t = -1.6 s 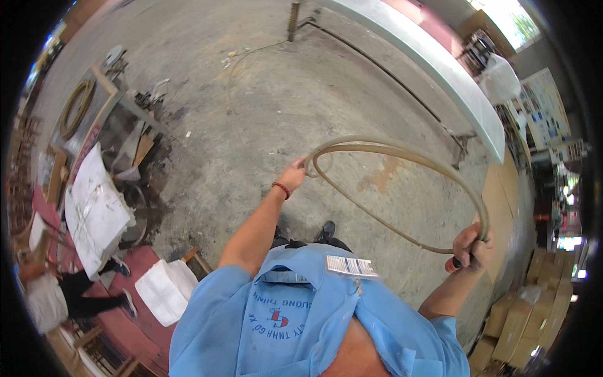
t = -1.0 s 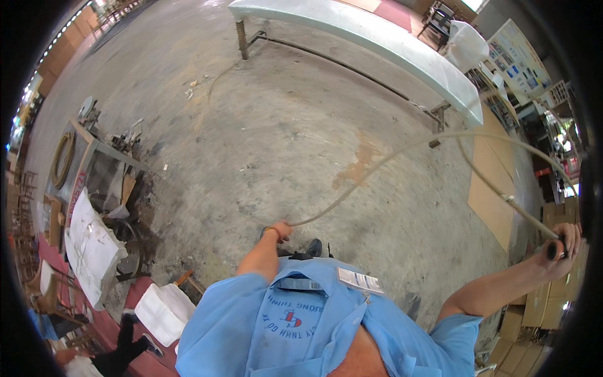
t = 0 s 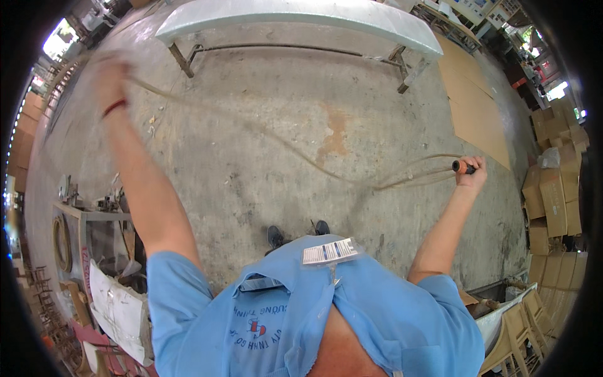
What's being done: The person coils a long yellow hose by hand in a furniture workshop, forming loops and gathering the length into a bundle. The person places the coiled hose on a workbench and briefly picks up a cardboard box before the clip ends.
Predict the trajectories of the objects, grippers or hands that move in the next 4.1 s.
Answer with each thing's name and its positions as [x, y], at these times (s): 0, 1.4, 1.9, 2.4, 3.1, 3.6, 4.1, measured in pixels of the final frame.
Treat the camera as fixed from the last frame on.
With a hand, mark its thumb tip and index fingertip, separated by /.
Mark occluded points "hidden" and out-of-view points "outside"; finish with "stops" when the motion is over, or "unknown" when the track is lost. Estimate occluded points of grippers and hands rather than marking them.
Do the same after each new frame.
yellow hose with orange and black connector: [396, 179] [279, 185] [299, 177] [332, 167] [428, 179] [414, 154] [298, 166]
left hand: [117, 87]/[119, 89] [253, 145]/[258, 145] [277, 127]/[281, 130] [288, 110]/[299, 112] [118, 184]/[116, 174] [179, 147]/[179, 146] [194, 218]/[199, 217]
right hand: [480, 156]/[477, 160] [288, 173]/[283, 185] [316, 171]/[309, 183] [370, 174]/[364, 187] [517, 199]/[515, 199] [446, 143]/[440, 145] [296, 146]/[300, 153]

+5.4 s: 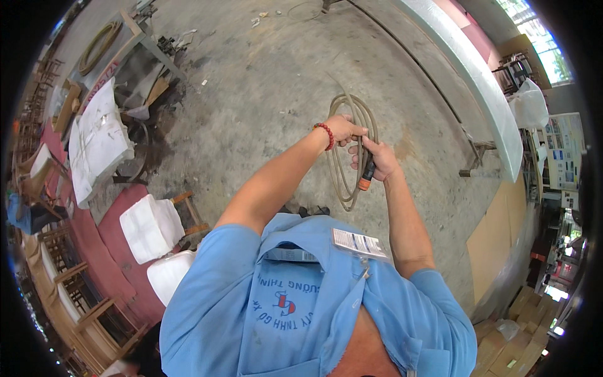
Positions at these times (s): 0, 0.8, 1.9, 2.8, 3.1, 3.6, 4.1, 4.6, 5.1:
yellow hose with orange and black connector: [352, 149] [363, 157] [386, 178] [419, 256] [418, 221] [385, 154] [367, 116] [382, 130] [396, 157]
left hand: [366, 130]/[361, 130] [361, 97]/[362, 104] [359, 77]/[369, 88] [388, 79]/[385, 74] [321, 82]/[315, 80] [244, 116]/[238, 110] [378, 153]/[375, 144] [377, 185]/[377, 177] [360, 96]/[376, 113]
right hand: [364, 137]/[355, 139] [383, 158]/[375, 160] [422, 206]/[412, 212] [433, 274]/[429, 271] [443, 232]/[438, 231] [410, 144]/[408, 152] [389, 125]/[381, 124] [412, 144]/[402, 140] [424, 193]/[414, 184]

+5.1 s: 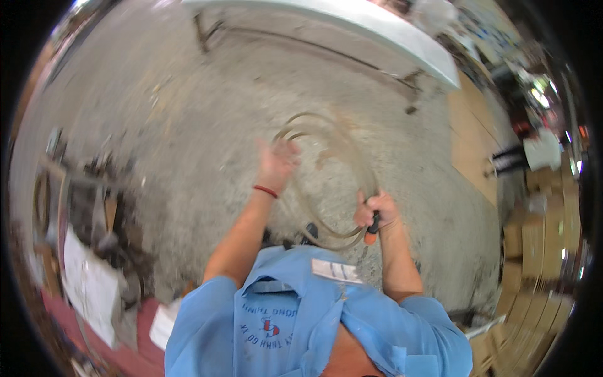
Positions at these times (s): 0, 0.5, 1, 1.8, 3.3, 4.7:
yellow hose with orange and black connector: [328, 179] [454, 226] [425, 223] [299, 161] [295, 177] [375, 195]
left hand: [263, 140]/[288, 143] [198, 100]/[212, 89] [185, 134]/[185, 128] [191, 240]/[191, 240] [279, 177]/[278, 173] [80, 142]/[84, 137]
right hand: [372, 201]/[358, 196] [480, 256]/[476, 254] [487, 223]/[484, 223] [299, 150]/[302, 152] [291, 171]/[288, 172] [378, 212]/[380, 213]

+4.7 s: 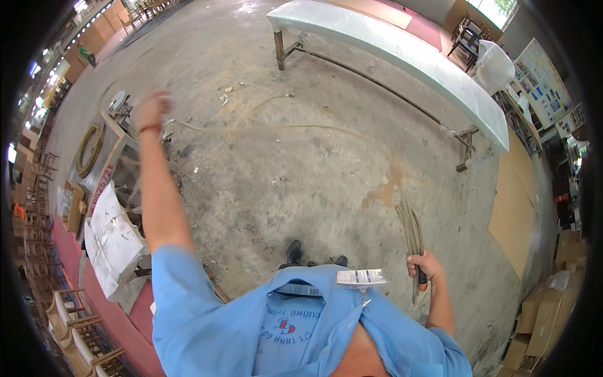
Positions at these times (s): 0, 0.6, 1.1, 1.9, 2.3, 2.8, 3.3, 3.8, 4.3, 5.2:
yellow hose with orange and black connector: [413, 240] [401, 257] [379, 252] [390, 211] [437, 218] [514, 238] [434, 227] [324, 183] [302, 184] [276, 226]
left hand: [155, 111]/[159, 108] [218, 281]/[212, 282] [75, 166]/[77, 157] [311, 192]/[310, 196] [337, 154]/[343, 170] [244, 185]/[251, 180] [218, 201]/[215, 203] [232, 183]/[236, 187] [275, 164]/[283, 170] [232, 225]/[234, 224]
right hand: [410, 258]/[412, 260] [413, 270]/[414, 272] [403, 262]/[403, 261] [408, 216]/[403, 212] [477, 264]/[471, 250] [554, 289]/[554, 288] [486, 188]/[484, 197] [332, 174]/[335, 180] [303, 193]/[302, 191] [313, 218]/[310, 216]

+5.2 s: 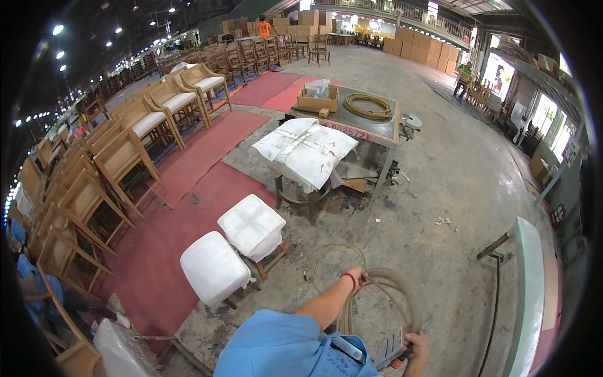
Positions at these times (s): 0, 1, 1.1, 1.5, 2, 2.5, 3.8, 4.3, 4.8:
yellow hose with orange and black connector: [382, 311] [349, 214] [363, 242] [340, 328] [420, 335] [422, 333] [459, 375] [443, 357] outside
left hand: [363, 272]/[365, 274] [380, 225]/[378, 225] [375, 262]/[376, 260] [344, 295]/[339, 296] [409, 288]/[406, 287] [414, 345]/[420, 336] [470, 345]/[470, 321] [483, 299]/[480, 287] [437, 370]/[431, 370]

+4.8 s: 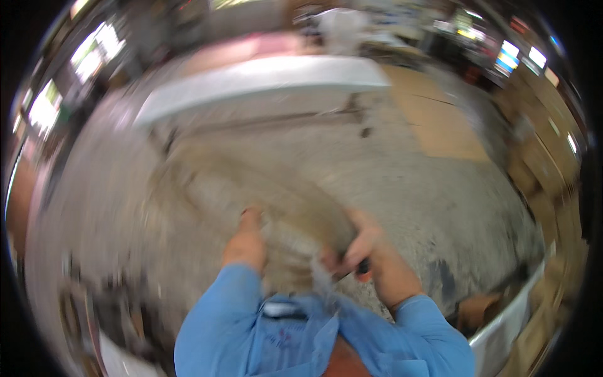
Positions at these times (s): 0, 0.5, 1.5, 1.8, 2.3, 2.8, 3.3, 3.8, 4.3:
yellow hose with orange and black connector: [269, 217] [277, 195] [351, 147] [320, 133] [301, 160] [258, 196] [187, 269] [143, 294] [109, 304]
left hand: [267, 203]/[271, 205] [297, 207]/[296, 207] [220, 289]/[219, 292] [255, 220]/[257, 219] [260, 162]/[269, 156] [280, 218]/[289, 216] [158, 270]/[165, 265] [147, 315]/[156, 317] [117, 316]/[126, 318]
right hand: [342, 253]/[316, 223] [355, 222]/[337, 217] [351, 137]/[349, 147] [320, 116]/[315, 123] [350, 147]/[346, 149] [289, 158]/[282, 160] [191, 269]/[191, 271] [128, 279]/[130, 279] [104, 300]/[106, 301]

